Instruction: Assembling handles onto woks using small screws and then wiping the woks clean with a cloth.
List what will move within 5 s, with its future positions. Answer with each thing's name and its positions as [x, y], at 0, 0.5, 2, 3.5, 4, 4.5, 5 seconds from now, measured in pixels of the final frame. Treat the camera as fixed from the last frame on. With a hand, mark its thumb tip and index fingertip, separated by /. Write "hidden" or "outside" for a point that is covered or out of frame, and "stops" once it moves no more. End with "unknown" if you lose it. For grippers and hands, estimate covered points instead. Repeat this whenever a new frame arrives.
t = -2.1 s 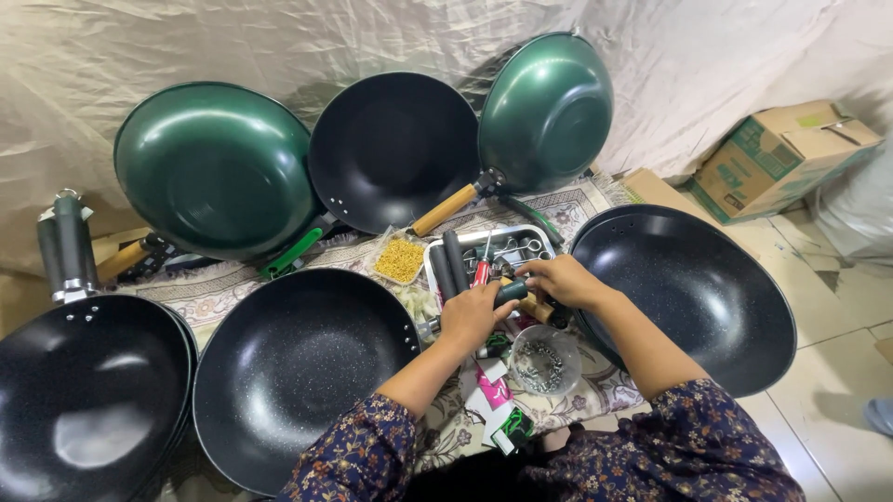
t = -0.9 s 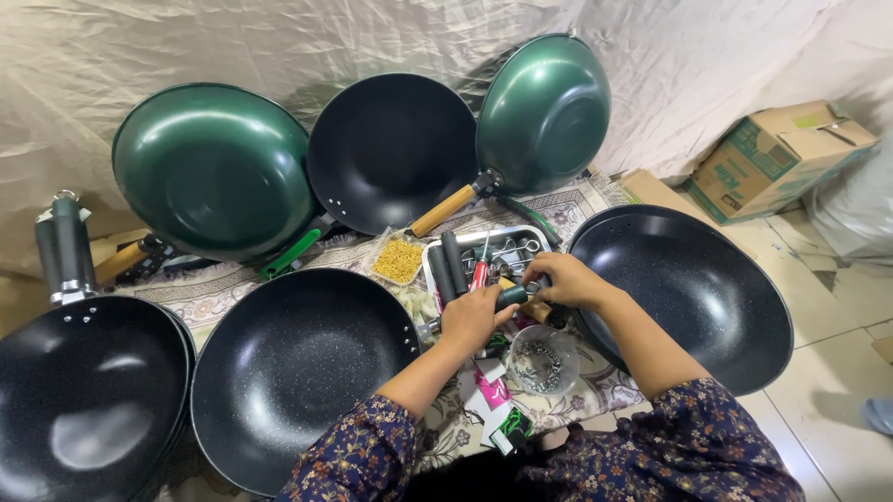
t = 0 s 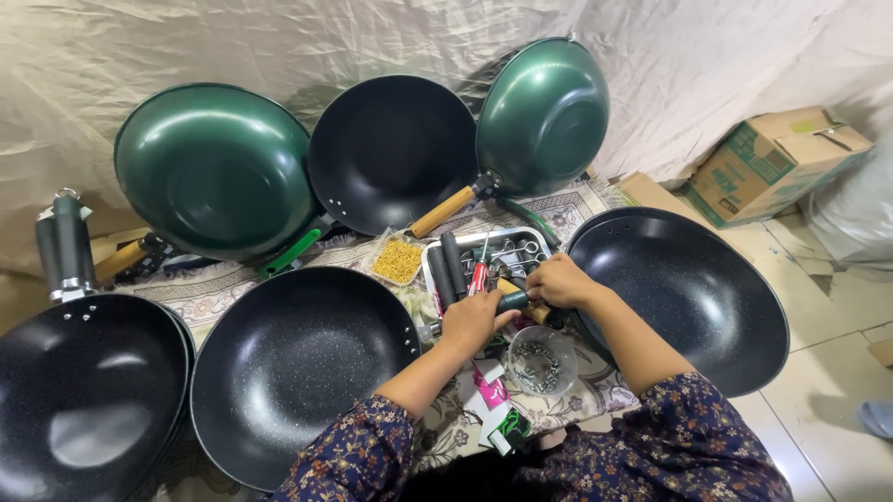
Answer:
right hand: [530, 294]/[531, 297] [536, 309]/[532, 289] stops

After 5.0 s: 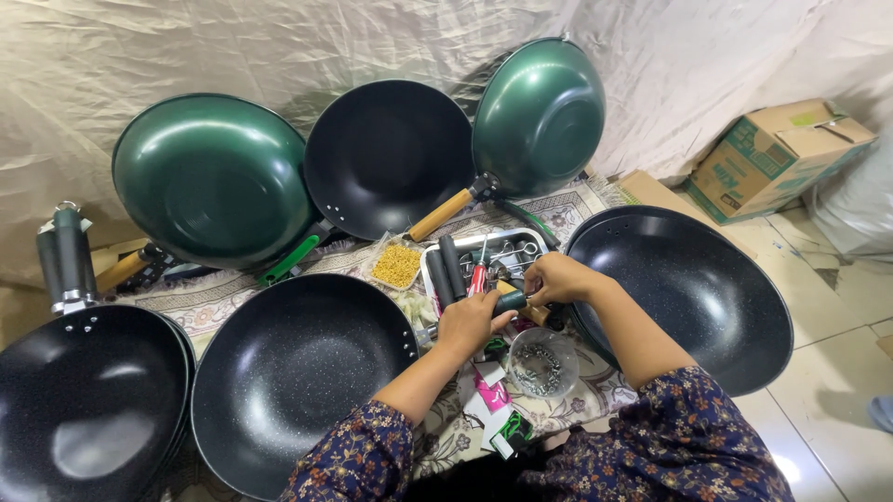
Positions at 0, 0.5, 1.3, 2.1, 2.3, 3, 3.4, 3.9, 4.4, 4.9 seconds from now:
clear bag of gold pins: [396, 265] [396, 265] [396, 265] [378, 248] [380, 249] [386, 262] [386, 266] stops
left hand: [509, 316]/[495, 296] [510, 313]/[494, 295] [441, 283]/[430, 278] [370, 261]/[372, 261] [373, 256]/[372, 258] [379, 261]/[377, 263] [378, 255]/[374, 259] [380, 264]/[379, 257] [389, 274]/[389, 272] [427, 287]/[426, 287]
right hand: [535, 306]/[530, 294] [532, 303]/[528, 293] [448, 251]/[437, 250] [384, 268]/[386, 264] [387, 261]/[390, 262] [383, 260]/[384, 257] [384, 250]/[387, 249] [394, 238]/[397, 237] [434, 242]/[435, 244] [432, 287]/[426, 271]

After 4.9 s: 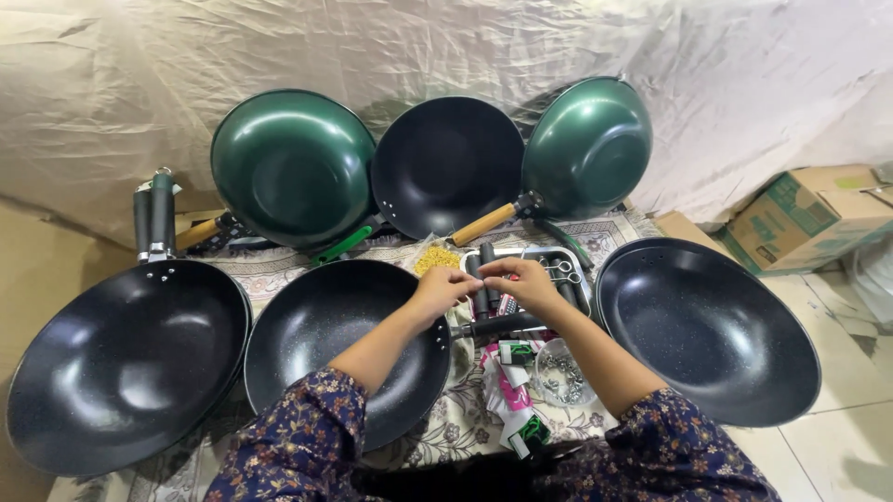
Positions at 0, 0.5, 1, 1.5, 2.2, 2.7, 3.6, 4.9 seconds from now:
black and green paper tag: [518, 353] [518, 353] hidden hidden hidden hidden [521, 355] [504, 285]
left hand: [479, 285]/[477, 285] [502, 285]/[498, 291] [512, 356]/[511, 357] [505, 374]/[502, 371] [502, 365]/[503, 360] [497, 350]/[501, 346] [504, 356]/[504, 345] [497, 298]/[486, 296]
right hand: [485, 285]/[481, 270] [499, 293]/[498, 280] [524, 353]/[521, 353] [522, 364]/[523, 363] [521, 358]/[520, 359] [522, 360]/[520, 357] [539, 346]/[536, 337] [514, 268]/[516, 264]

